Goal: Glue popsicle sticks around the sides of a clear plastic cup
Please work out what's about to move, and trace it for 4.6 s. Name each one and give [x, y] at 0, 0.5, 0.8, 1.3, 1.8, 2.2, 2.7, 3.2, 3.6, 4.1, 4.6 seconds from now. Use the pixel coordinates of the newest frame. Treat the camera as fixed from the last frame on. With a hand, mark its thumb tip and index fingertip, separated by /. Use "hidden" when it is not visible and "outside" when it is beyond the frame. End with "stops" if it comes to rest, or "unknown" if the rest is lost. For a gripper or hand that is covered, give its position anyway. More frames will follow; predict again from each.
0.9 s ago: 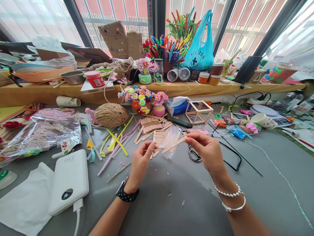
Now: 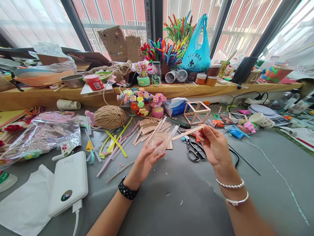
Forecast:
clear plastic cup: [163, 135] [157, 136] [157, 137] [157, 135] [157, 136] [157, 138] [158, 139] [158, 139] [159, 138] [162, 137] [169, 137]
wooden popsicle stick: [188, 132] [187, 133] [186, 134] [182, 138] [175, 144] [174, 146] [175, 147] [177, 146] [177, 146] [175, 147] [174, 148]
left hand: [157, 147]/[155, 135] [146, 141]/[151, 135] [145, 141]/[153, 135] [148, 144]/[159, 139] [157, 148]/[158, 139] [161, 149]/[160, 140] [164, 150]/[163, 143] [162, 151]/[158, 139] [163, 152]/[162, 142] [159, 147]/[152, 135] [157, 147]/[156, 141]
right hand: [203, 127]/[200, 128] [201, 126]/[198, 130] [200, 127]/[198, 129] [196, 129]/[193, 130] [187, 134]/[185, 132] [184, 136]/[183, 136] [184, 136]/[183, 136] [186, 135]/[185, 135] [187, 135]/[185, 134] [185, 135]/[183, 136] [183, 136]/[182, 136]

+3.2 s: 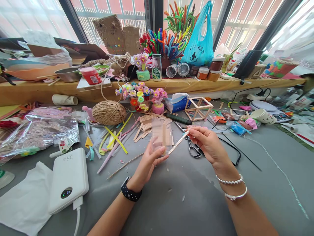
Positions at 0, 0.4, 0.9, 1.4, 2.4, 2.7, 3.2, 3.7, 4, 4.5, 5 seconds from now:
clear plastic cup: [159, 135] [161, 134] [164, 133] [170, 133] [168, 132] [155, 126] [149, 126] [152, 127] stops
wooden popsicle stick: [179, 142] [179, 142] [177, 143] [176, 144] [186, 136] [169, 135] [165, 129] [161, 134] stops
left hand: [164, 147]/[159, 135] [164, 148]/[163, 138] [160, 143]/[153, 131] [158, 143]/[157, 137] [164, 141]/[159, 129] [151, 135]/[152, 125] [150, 135]/[152, 129] [151, 134]/[147, 125] [150, 135]/[147, 125] [155, 138]/[151, 127] [154, 138]/[151, 126]
right hand: [189, 131]/[187, 131] [189, 131]/[187, 130] [187, 131]/[185, 132] [185, 132]/[184, 132] [196, 125]/[194, 127] [179, 121]/[177, 121] [167, 114]/[167, 116] [161, 120]/[162, 122] [160, 120]/[161, 122] [161, 120]/[162, 122] [164, 119]/[163, 120]

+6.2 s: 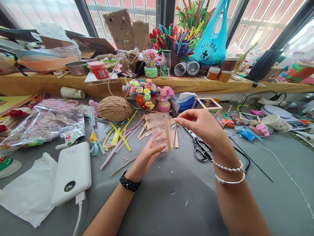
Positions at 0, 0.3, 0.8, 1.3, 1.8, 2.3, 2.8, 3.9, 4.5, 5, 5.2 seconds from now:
wooden popsicle stick: [175, 136] [175, 137] [176, 135] [182, 129] [176, 134] [175, 136] [174, 136] [171, 136] [168, 138] stops
left hand: [166, 144]/[164, 131] [166, 143]/[165, 131] [167, 143]/[165, 131] [166, 144]/[165, 132] [166, 142]/[162, 128] [167, 143]/[164, 129] [168, 143]/[165, 129] [166, 142]/[164, 127] [165, 146]/[160, 127] [170, 151]/[157, 126] [171, 151]/[158, 125]
right hand: [176, 121]/[176, 124] [175, 121]/[175, 124] [177, 120]/[178, 124] [186, 113]/[187, 116] [178, 118]/[180, 122] [175, 119]/[177, 124] [173, 119]/[175, 123] [169, 117]/[172, 120] [167, 119]/[170, 122] stops

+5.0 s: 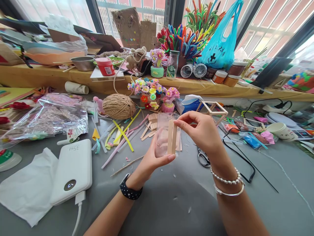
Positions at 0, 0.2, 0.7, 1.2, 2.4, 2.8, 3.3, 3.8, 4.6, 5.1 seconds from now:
clear plastic cup: [167, 135] [167, 135] [168, 136] [168, 136] [170, 135] [168, 129] [169, 124] [167, 126] stops
wooden popsicle stick: [174, 139] [175, 139] [176, 139] [176, 139] [174, 141] [174, 134] [173, 130] [171, 132] stops
left hand: [176, 154]/[162, 127] [177, 155]/[163, 126] [177, 155]/[163, 127] [178, 155]/[164, 127] [176, 159]/[166, 127] [167, 147]/[163, 129] [163, 142]/[158, 123] [160, 139]/[155, 124] [160, 139]/[156, 126] [159, 136]/[154, 126]
right hand: [174, 121]/[177, 124] [175, 122]/[177, 124] [177, 122]/[179, 124] [175, 122]/[179, 125] [173, 123]/[178, 113] [181, 120]/[185, 121] [184, 118]/[187, 121] [181, 121]/[184, 124] [180, 121]/[183, 125] [172, 126]/[180, 125]

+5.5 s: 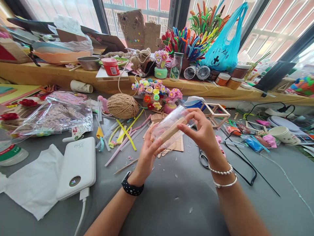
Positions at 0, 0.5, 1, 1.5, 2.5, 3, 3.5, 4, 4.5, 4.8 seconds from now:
clear plastic cup: [170, 127] [171, 124] [170, 124] [170, 124] [170, 136] [174, 142] [175, 144] [179, 151] stops
wooden popsicle stick: [173, 132] [175, 132] [174, 133] [175, 131] [178, 139] [180, 145] [180, 146] [183, 155] [179, 152] [180, 153]
left hand: [162, 136]/[158, 124] [157, 135]/[158, 121] [164, 138]/[158, 122] [165, 140]/[157, 123] [179, 152]/[170, 132] [183, 159]/[177, 134] [182, 161]/[176, 134] [182, 164]/[177, 136] [180, 153]/[177, 134] [181, 155]/[176, 133]
right hand: [178, 126]/[185, 125] [182, 122]/[187, 122] [181, 124]/[186, 123] [177, 127]/[186, 123] [178, 144]/[181, 125] [181, 150]/[183, 131] [180, 151]/[184, 132] [186, 146]/[184, 131] [184, 147]/[184, 131] [183, 148]/[184, 131]

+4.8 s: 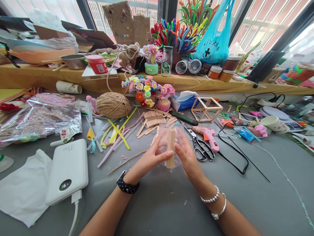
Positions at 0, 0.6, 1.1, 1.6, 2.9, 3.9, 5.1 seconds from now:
clear plastic cup: [170, 146] [170, 147] [167, 144] [160, 140] [162, 139] [164, 139] [165, 140]
wooden popsicle stick: [173, 149] [173, 150] [171, 147] [166, 138] [169, 141] [168, 142] [175, 143]
left hand: [173, 151]/[169, 130] [172, 154]/[169, 132] [174, 151]/[163, 128] [168, 141]/[160, 127] [164, 142]/[167, 128] [164, 141]/[172, 131] [171, 145]/[161, 132]
right hand: [175, 144]/[177, 127] [176, 144]/[177, 128] [174, 148]/[181, 127] [171, 153]/[170, 134] [178, 154]/[170, 137] [178, 155]/[170, 136] [170, 161]/[172, 130]

